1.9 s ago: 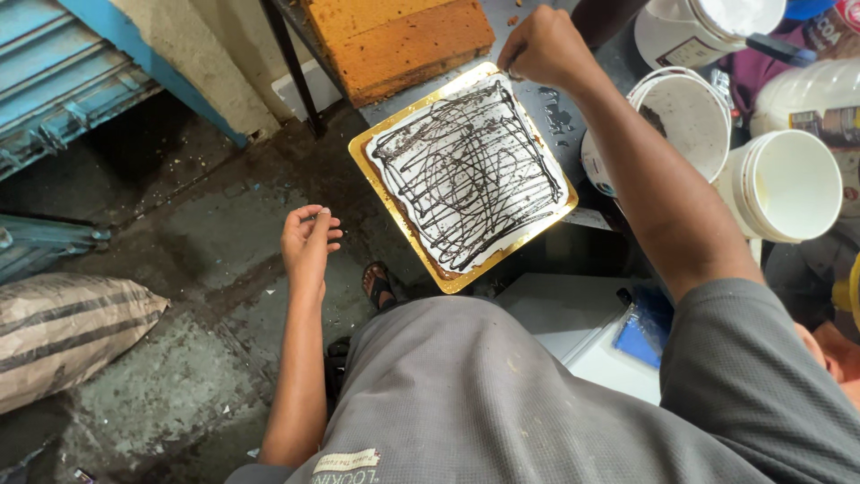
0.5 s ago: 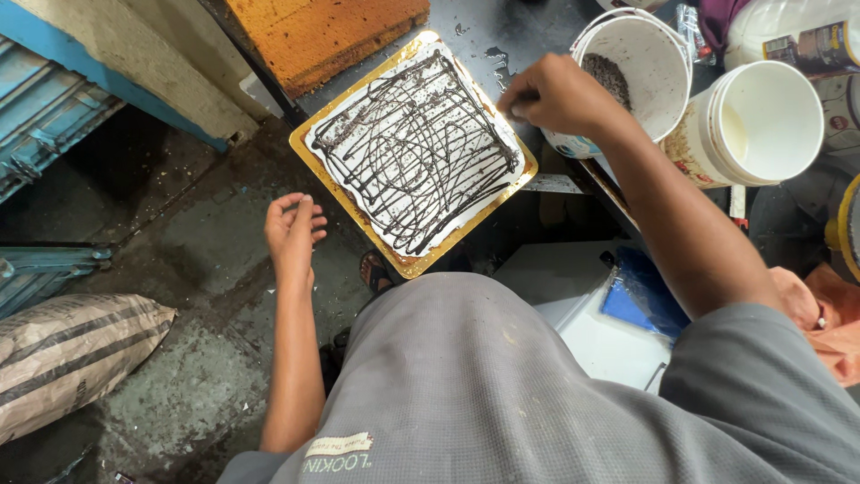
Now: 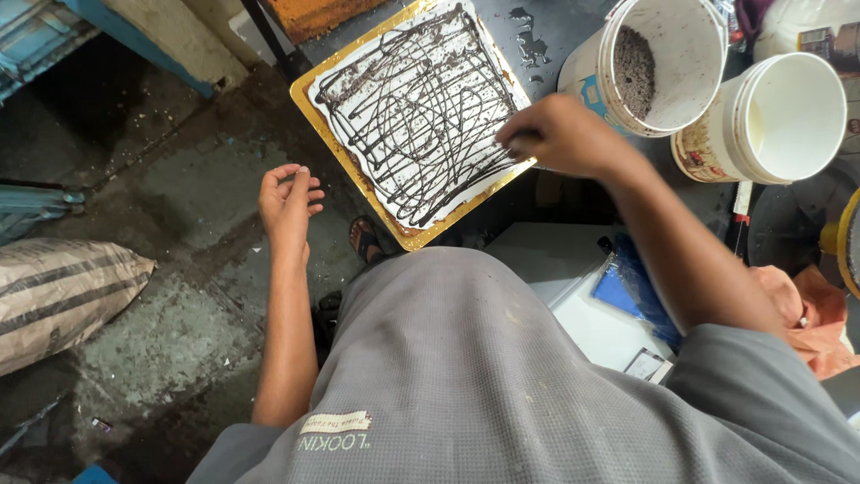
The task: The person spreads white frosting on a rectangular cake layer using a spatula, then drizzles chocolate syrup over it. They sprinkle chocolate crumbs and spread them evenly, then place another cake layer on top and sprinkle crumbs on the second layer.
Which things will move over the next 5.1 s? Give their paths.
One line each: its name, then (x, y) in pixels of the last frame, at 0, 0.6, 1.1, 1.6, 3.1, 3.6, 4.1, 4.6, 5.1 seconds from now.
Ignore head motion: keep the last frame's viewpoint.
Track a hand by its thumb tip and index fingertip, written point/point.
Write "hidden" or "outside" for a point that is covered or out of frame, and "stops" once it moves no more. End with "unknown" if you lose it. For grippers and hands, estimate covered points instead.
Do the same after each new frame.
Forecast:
left hand: (304, 171)/(300, 168) (304, 171)/(300, 170) (307, 174)/(303, 172) (304, 174)/(299, 172) (312, 165)/(309, 163) (284, 177)/(282, 174) (279, 169)/(277, 166) (286, 168)/(284, 165) (286, 164)/(284, 162)
right hand: (515, 149)/(500, 139) (481, 176)/(463, 168) (489, 156)/(479, 144) (521, 61)/(521, 55) (369, 125)/(358, 118) (352, 86)/(341, 70) (428, 58)/(423, 43) (401, 47)/(397, 41) outside

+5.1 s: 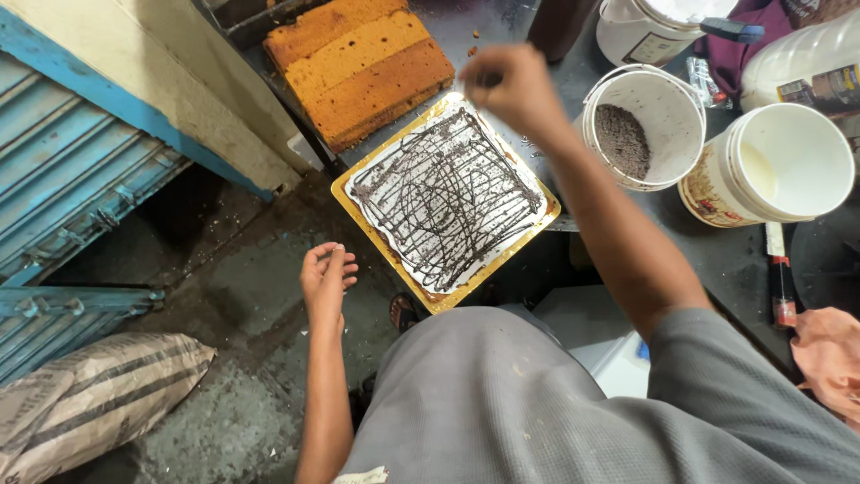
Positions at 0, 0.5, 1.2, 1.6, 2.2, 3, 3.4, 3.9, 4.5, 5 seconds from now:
metal icing spatula with black handle: (712, 26) (712, 26) (712, 26) (712, 26) (712, 26) outside outside (790, 62) (753, 90) (578, 180)
left hand: (340, 248)/(338, 246) (342, 240)/(339, 238) (338, 202)/(331, 202) (567, 162)/(556, 163) (668, 134)/(635, 160) (656, 116)/(620, 139) (646, 116)/(615, 126) (640, 110)/(613, 118) (635, 104)/(606, 116) (386, 155)/(382, 161)
right hand: (473, 84)/(462, 76) (478, 123)/(493, 114) (730, 100)/(759, 78) (743, 126)/(762, 103) (720, 181)/(783, 115) (731, 29)/outside (796, 39)/(796, 7) (809, 120)/(812, 92) (781, 86)/(764, 93) (600, 222)/(598, 190)

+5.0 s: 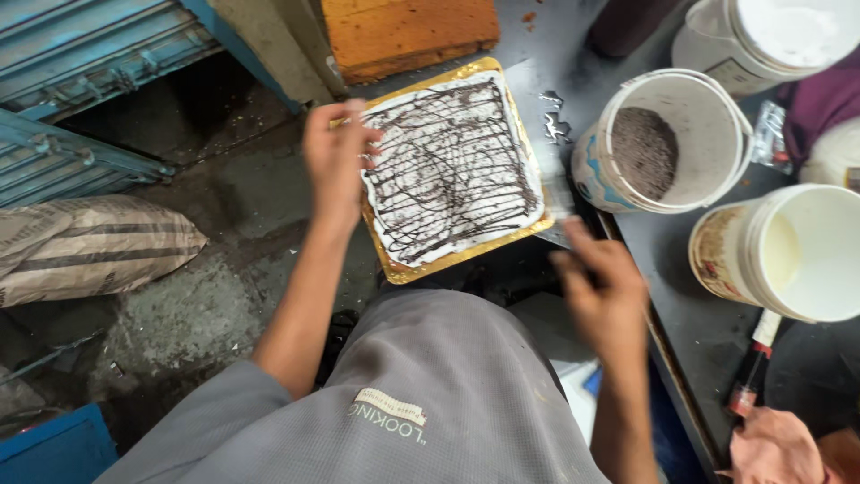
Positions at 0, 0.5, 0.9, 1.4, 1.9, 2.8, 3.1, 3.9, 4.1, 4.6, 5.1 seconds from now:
metal icing spatula with black handle: (562, 204) (452, 157) (409, 181) (404, 186) (421, 194) (505, 194) (424, 253) (532, 239) (484, 267) (454, 282) (464, 295)
left hand: (361, 111)/(360, 117) (260, 156)/(263, 164) (268, 152)/(269, 158) (285, 163)/(285, 169) (289, 165)/(289, 170) (301, 162)/(302, 166) (302, 156)/(303, 159) (314, 152)/(312, 156) (314, 152)/(311, 156) (316, 159)/(313, 161) (323, 164)/(320, 165)
right hand: (562, 258)/(573, 223) (461, 214)/(464, 190) (432, 231)/(432, 210) (430, 239)/(430, 220) (440, 246)/(443, 233) (499, 256)/(506, 237) (455, 302)/(452, 278) (527, 302)/(533, 283) (498, 325)/(501, 305) (476, 342)/(477, 321) (479, 361)/(482, 340)

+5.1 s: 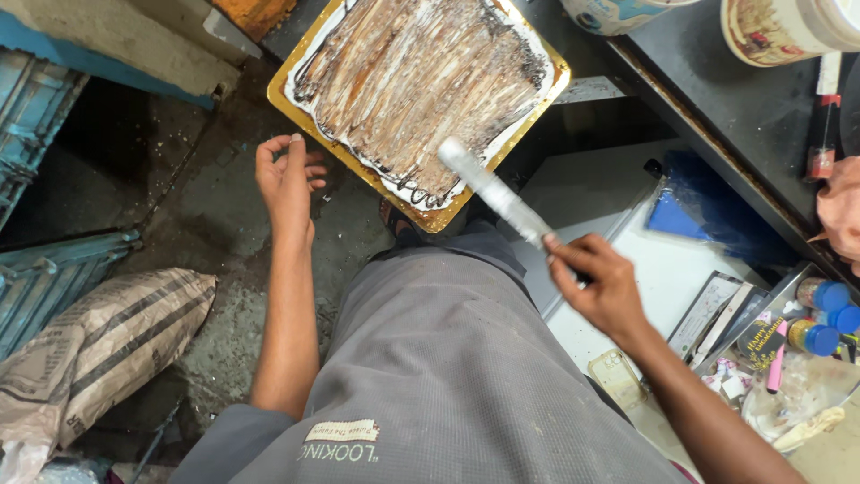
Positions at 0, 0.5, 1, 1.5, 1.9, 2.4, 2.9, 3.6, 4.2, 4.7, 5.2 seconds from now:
metal icing spatula with black handle: (507, 204) (510, 178) (539, 107) (466, 103) (492, 84) (452, 67) (383, 124) (387, 104) (481, 55) (512, 15) (544, 50)
left hand: (298, 139)/(294, 142) (295, 143)/(292, 146) (295, 137)/(293, 140) (298, 136)/(298, 137) (289, 135)/(291, 139) (284, 134)/(284, 138) (282, 145)/(283, 149) (272, 158)/(274, 160) (272, 149)/(274, 151) (297, 127)/(299, 132) (312, 125)/(309, 128)
right hand: (554, 263)/(549, 242) (548, 240)/(543, 217) (562, 183)/(563, 163) (512, 173)/(512, 150) (539, 154)/(538, 130) (508, 117)/(504, 95) (446, 166)/(436, 144) (442, 171)/(432, 143) (530, 115)/(531, 88) (564, 86)/(563, 58) (585, 126)/(582, 101)

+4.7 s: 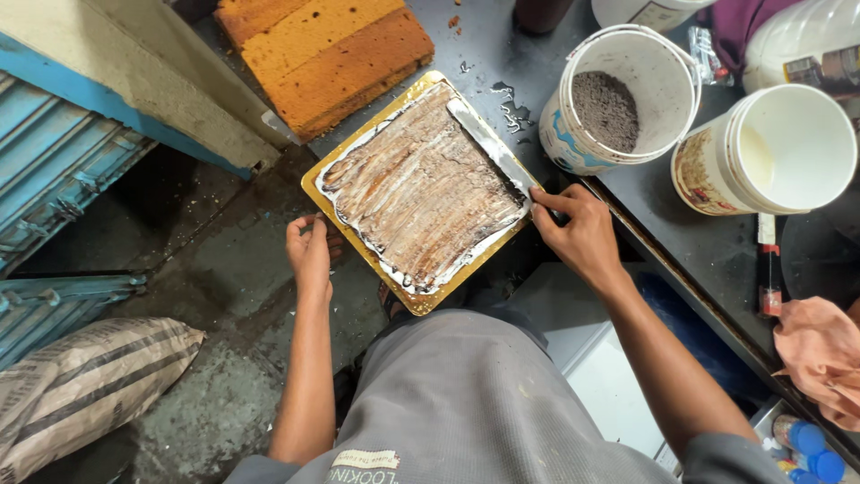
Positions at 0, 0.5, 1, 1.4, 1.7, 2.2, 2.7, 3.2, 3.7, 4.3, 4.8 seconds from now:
metal icing spatula with black handle: (500, 157) (519, 186) (508, 188) (465, 281) (569, 224) (475, 298) (513, 287) (544, 250) (670, 95) (668, 71) (649, 66)
dark brown sponge cake strip: (357, 73) (357, 73) (357, 73) (357, 73) (357, 73) (357, 73) (357, 73) (357, 73) (357, 73) (379, 72) (416, 86)
left hand: (318, 216)/(319, 219) (330, 215)/(328, 217) (328, 222)/(328, 224) (317, 242)/(315, 244) (310, 240)/(307, 243) (310, 219)/(307, 222) (320, 217)/(315, 219) (307, 197)/(301, 201) (295, 140)/(286, 137) (320, 80)/(313, 89) unknown
right hand: (538, 211)/(538, 191) (555, 244)/(553, 224) (537, 250)/(536, 232) (507, 338)/(501, 316) (563, 299)/(571, 276) (522, 346)/(516, 325) (552, 346)/(550, 329) (579, 310)/(580, 291) (669, 168)/(669, 144) (658, 117)/(675, 89) (651, 105)/(686, 68)

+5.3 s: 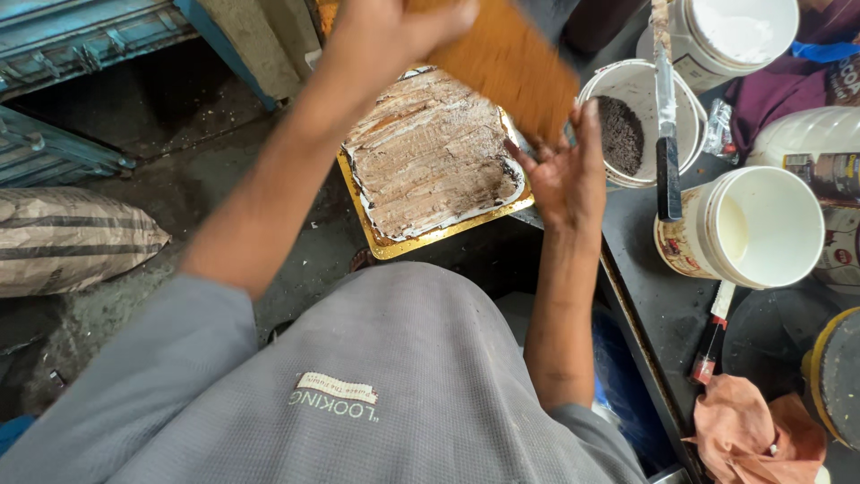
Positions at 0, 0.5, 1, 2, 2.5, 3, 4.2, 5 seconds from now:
dark brown sponge cake strip: (500, 60) (439, 179) (430, 189) (446, 181) stops
light golden sponge cake strip: outside outside outside outside outside hidden (410, 121) (446, 112)
left hand: (452, 49)/outside (372, 182)/(352, 168) (360, 199)/(339, 178) outside outside unknown
right hand: (580, 118)/(565, 101) (494, 165)/(510, 130) (487, 168)/(506, 135) (468, 165)/(471, 152) (489, 164)/(493, 154) (568, 79)/(563, 63) (451, 167)/(458, 126) (468, 186)/(477, 160)

